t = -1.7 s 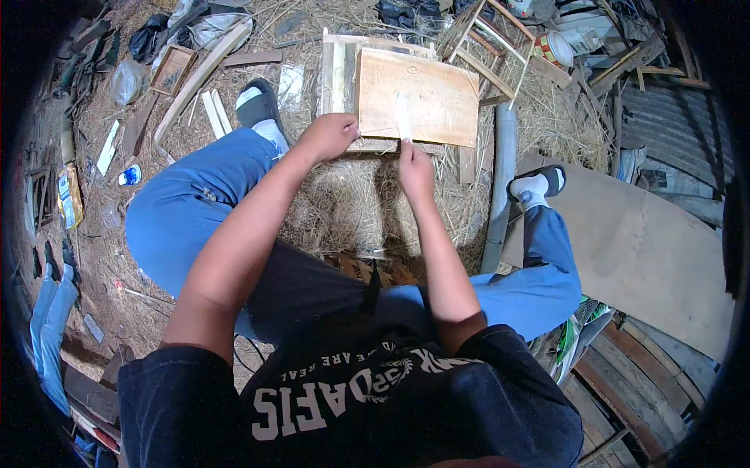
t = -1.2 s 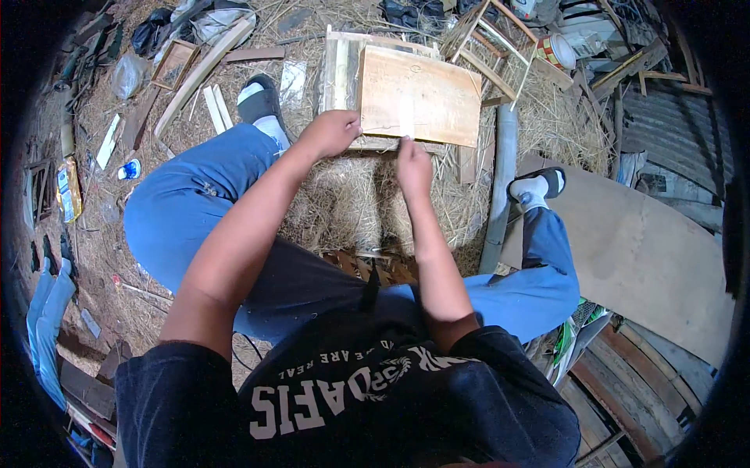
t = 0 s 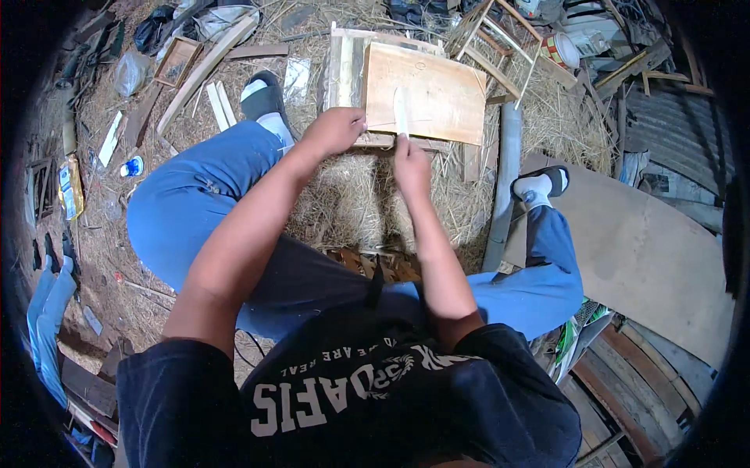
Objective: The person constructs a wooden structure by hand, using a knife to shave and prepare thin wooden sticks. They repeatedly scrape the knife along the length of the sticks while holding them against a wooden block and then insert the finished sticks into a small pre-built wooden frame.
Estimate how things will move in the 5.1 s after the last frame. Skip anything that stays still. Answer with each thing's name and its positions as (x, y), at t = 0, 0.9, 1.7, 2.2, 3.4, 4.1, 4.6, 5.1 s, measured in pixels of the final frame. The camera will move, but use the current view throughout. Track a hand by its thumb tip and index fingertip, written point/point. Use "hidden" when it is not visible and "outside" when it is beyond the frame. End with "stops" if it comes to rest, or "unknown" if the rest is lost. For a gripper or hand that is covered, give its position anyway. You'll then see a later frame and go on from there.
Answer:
knife with dark handle: (401, 119) (428, 121) (457, 132) stops
thin wooden stick: (388, 124) (393, 124) (506, 51) (597, 102) (612, 118) (564, 109) (556, 67) (543, 26)
left hand: (366, 124)/(358, 123) (366, 123)/(359, 121) (482, 60)/(474, 61) (545, 105)/(540, 100) (557, 120)/(555, 116) (539, 105)/(530, 103) (525, 44)/(511, 42) (526, 48)/(512, 44)
right hand: (407, 134)/(402, 150) (425, 136)/(420, 148) (481, 101)/(481, 95) (604, 113)/(600, 108) (630, 125)/(641, 119) (586, 123)/(590, 116) (585, 134)/(585, 136) (538, 96)/(536, 95)

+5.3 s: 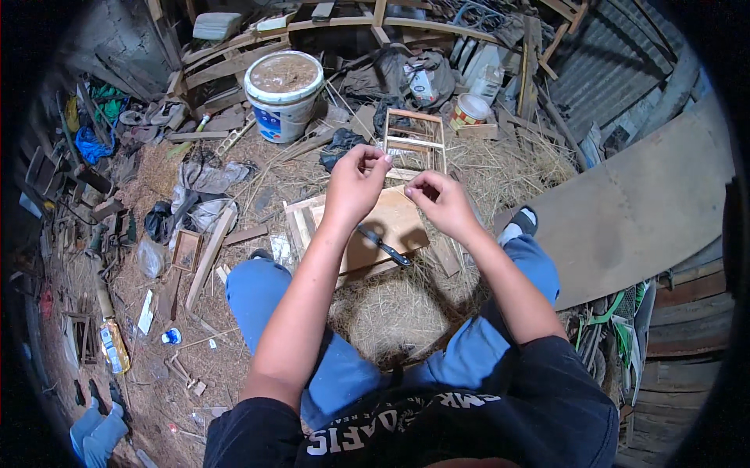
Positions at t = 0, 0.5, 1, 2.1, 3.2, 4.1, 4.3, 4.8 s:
knife with dark handle: (383, 246) (383, 246) (373, 238) (343, 268) (355, 267) (386, 243) stops
thin wooden stick: (387, 132) (344, 133) (352, 233) (357, 251) (357, 252) (360, 259) stops
left hand: (387, 161)/(382, 163) (361, 176)/(359, 177) (336, 246)/(331, 252) (329, 269)/(325, 273) stops
right hand: (411, 192)/(413, 190) (399, 204)/(399, 206) (396, 258)/(398, 249) (358, 277)/(370, 287) (381, 264)/(389, 274) (394, 253)/(397, 260) (390, 254)/(393, 263) (385, 256)/(389, 268)

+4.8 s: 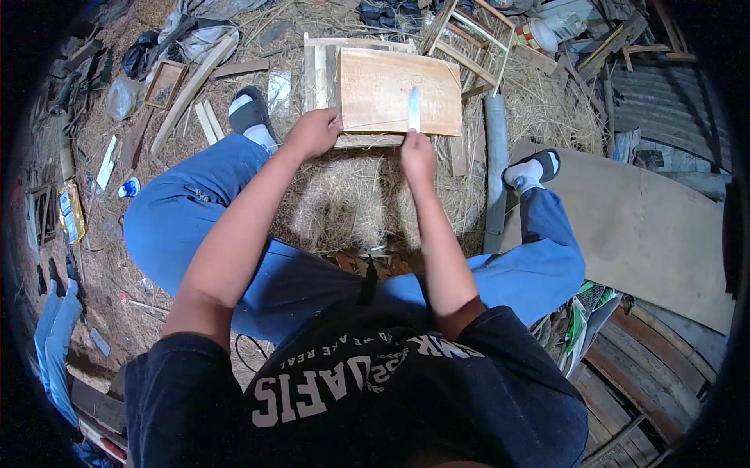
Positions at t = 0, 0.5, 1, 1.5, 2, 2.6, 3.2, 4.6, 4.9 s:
knife with dark handle: (414, 116) (381, 120) (409, 116) (366, 124) (423, 120) (446, 119) (404, 119) (410, 117) (368, 127)
thin wooden stick: (377, 123) (376, 124) (378, 124) (381, 123) (381, 128) (388, 127) (384, 126) (390, 124) (394, 123)
right hand: (409, 130)/(406, 144) (387, 134)/(385, 147) (400, 132)/(395, 144) (374, 139)/(373, 151) (406, 125)/(403, 134) (430, 124)/(426, 135) (407, 134)/(402, 148) (411, 133)/(408, 148) (376, 143)/(373, 154)

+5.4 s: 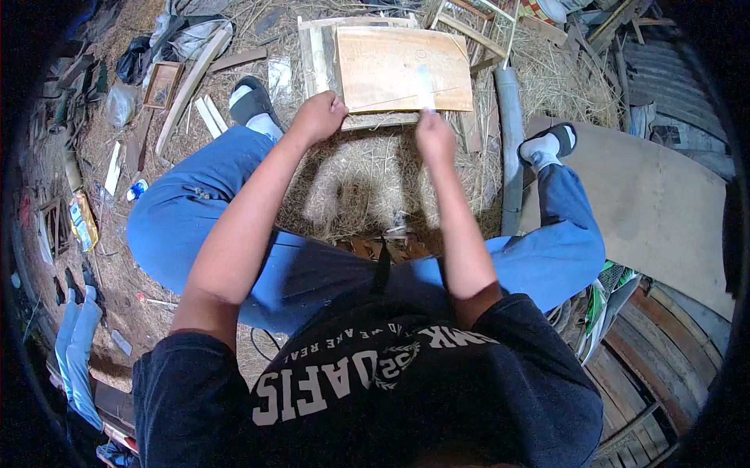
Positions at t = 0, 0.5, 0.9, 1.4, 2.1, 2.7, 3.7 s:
knife with dark handle: (425, 94) (439, 92) (435, 90) (392, 92) (379, 99) (451, 89) (395, 98)
right hand: (422, 110)/(420, 123) (435, 107)/(431, 119) (437, 109)/(433, 120) (407, 123)/(405, 103) (393, 126)/(388, 108) (451, 117)/(453, 104) (403, 126)/(404, 110)

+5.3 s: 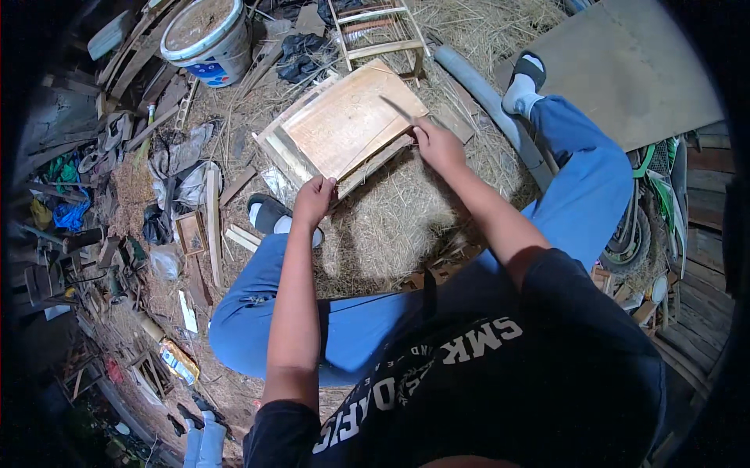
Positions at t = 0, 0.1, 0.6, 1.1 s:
knife with dark handle: (403, 113) (389, 130) (396, 128) (382, 137)

